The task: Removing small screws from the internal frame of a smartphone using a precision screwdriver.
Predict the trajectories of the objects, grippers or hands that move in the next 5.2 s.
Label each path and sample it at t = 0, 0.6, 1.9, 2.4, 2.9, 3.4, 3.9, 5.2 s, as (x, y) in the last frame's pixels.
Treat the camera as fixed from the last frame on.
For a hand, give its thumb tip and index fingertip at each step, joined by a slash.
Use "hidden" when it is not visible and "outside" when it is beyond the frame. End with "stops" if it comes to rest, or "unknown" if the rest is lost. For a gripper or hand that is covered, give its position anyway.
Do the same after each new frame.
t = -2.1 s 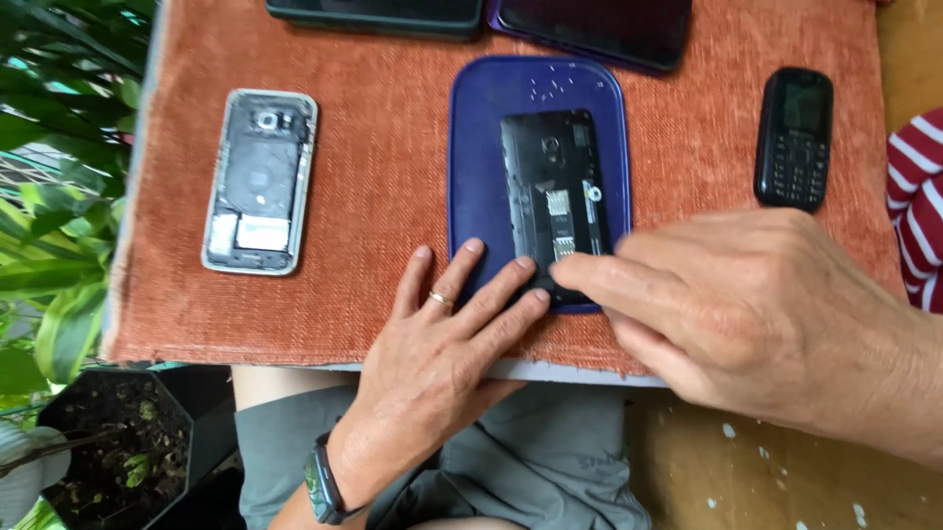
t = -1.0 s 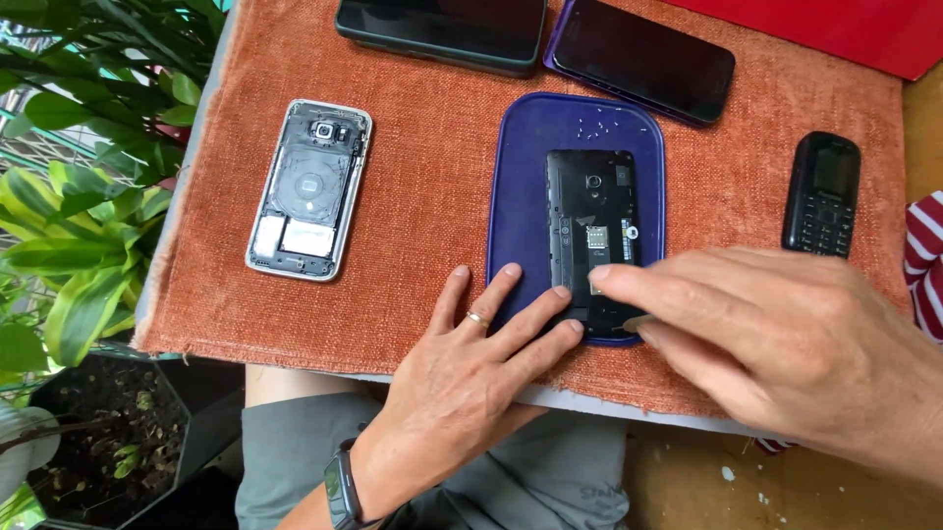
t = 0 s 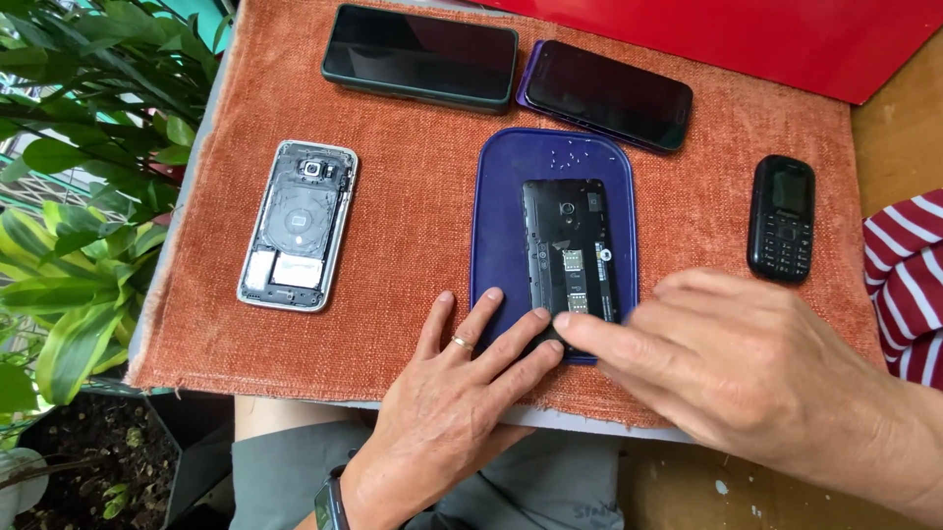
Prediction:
gold precision screwdriver: hidden hidden (685, 286) (686, 288) (676, 288) (682, 325) (658, 332) hidden
left hand: (526, 431)/(559, 347) (528, 428)/(558, 349) (524, 427)/(547, 330) stops
right hand: (599, 362)/(562, 319) (607, 356)/(578, 316) (654, 289)/(650, 262) (652, 295)/(643, 260) (647, 295)/(634, 260) (666, 333)/(644, 290) (658, 340)/(629, 300) (657, 344)/(627, 317)

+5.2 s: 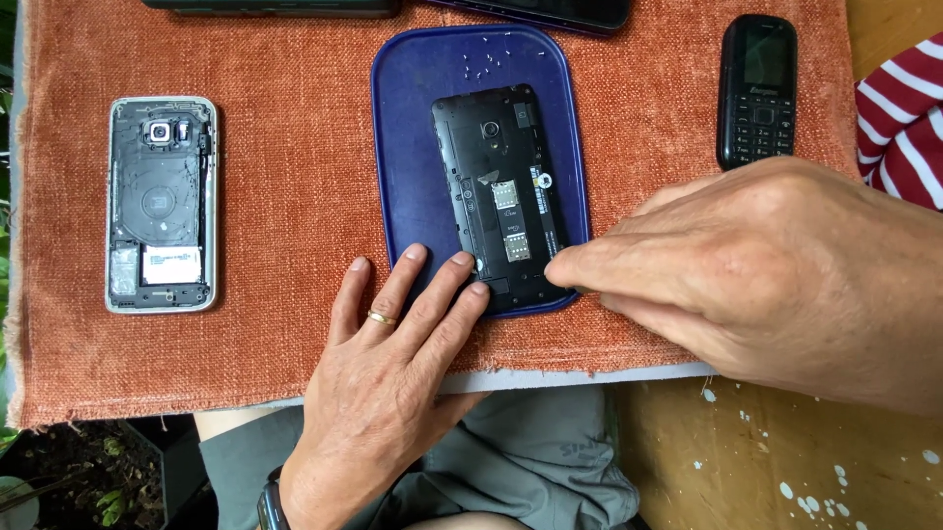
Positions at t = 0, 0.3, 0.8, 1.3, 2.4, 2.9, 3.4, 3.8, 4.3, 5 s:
gold precision screwdriver: hidden hidden hidden hidden (532, 311) (514, 320) (497, 328) (496, 320) (518, 252) (549, 156)
left hand: (475, 394)/(482, 288) (475, 395)/(481, 289) (479, 395)/(479, 292) (484, 392)/(480, 291) (476, 397)/(479, 292) (476, 402)/(472, 287) (466, 408)/(462, 286) (463, 407)/(455, 288) (461, 412)/(457, 295) (460, 405)/(466, 304)
right hand: (599, 295)/(561, 265) (591, 289)/(606, 285) (570, 318)/(539, 275) (568, 328)/(531, 290) (545, 319)/(493, 272) (538, 322)/(480, 287) (507, 328)/(462, 284) (507, 321)/(460, 279) (473, 343)/(419, 321) (513, 116)/(527, 45)

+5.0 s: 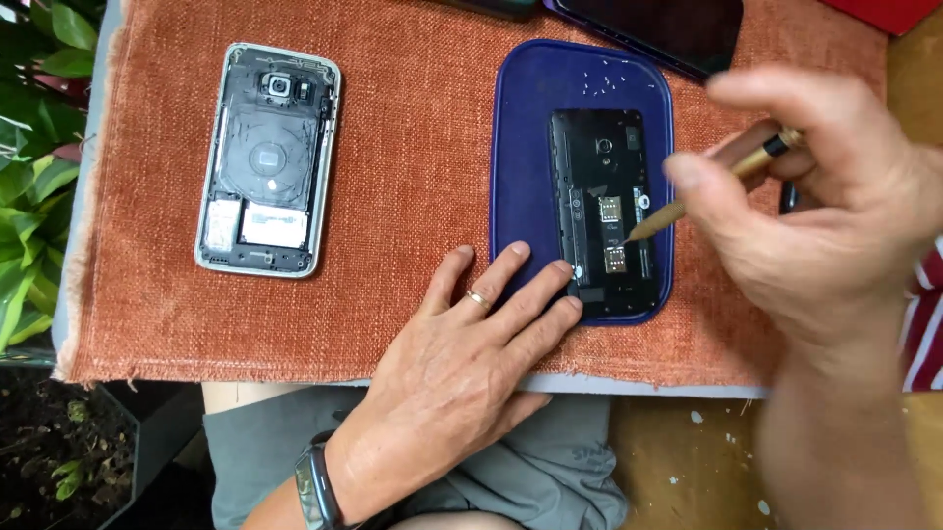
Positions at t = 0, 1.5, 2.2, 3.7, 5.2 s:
gold precision screwdriver: (710, 185) (680, 173) (632, 145) (655, 158) (657, 69)
right hand: (677, 144)/(724, 87) (646, 139)/(681, 120) (582, 151)/(614, 150) (650, 122)/(662, 148) (633, 50)/outside

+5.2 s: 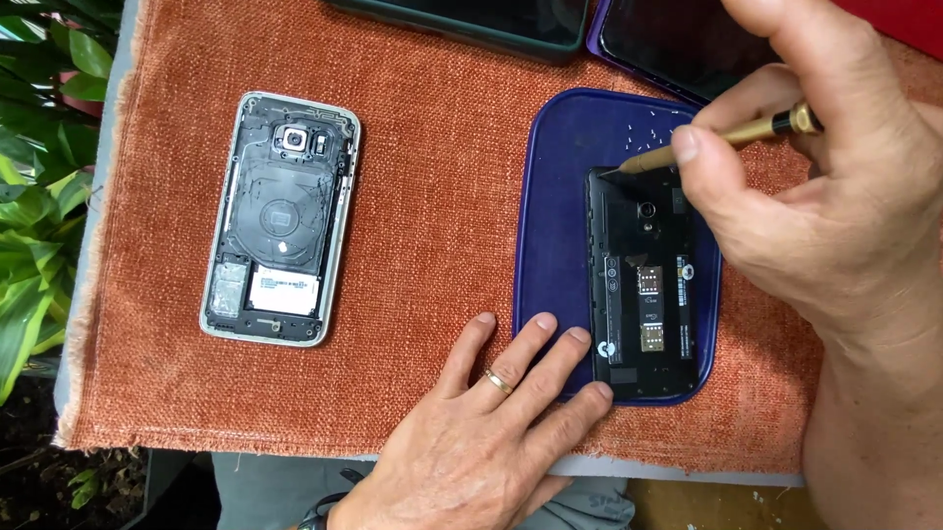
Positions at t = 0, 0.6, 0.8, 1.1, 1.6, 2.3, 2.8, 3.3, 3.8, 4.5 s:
gold precision screwdriver: (719, 140) (716, 139) (718, 142) (709, 134) (695, 131) (802, 138) (796, 144) (867, 127) (829, 134) (858, 175)
left hand: (564, 472)/(603, 394) (563, 474)/(604, 395) (563, 473)/(606, 395) (564, 477)/(605, 396) (566, 476)/(604, 395) (589, 471)/(604, 394) (585, 472)/(604, 394) (594, 473)/(603, 393) (598, 473)/(601, 393) (590, 472)/(604, 390)
right hand: (690, 113)/outside (697, 127)/outside (694, 131)/(709, 3) (705, 134)/(704, 3) (660, 127)/(667, 19) (744, 115)/(818, 44) (757, 126)/(808, 38) (797, 106)/(885, 25) (783, 117)/(847, 34) (796, 159)/(859, 93)

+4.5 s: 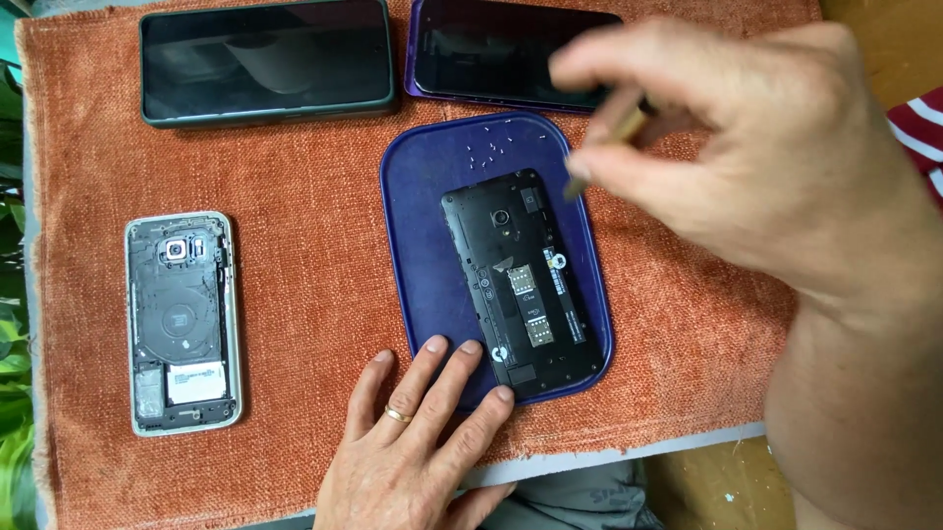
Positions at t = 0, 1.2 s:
gold precision screwdriver: (610, 146) (607, 194)
right hand: (563, 145)/(568, 81) (576, 214)/(559, 169)

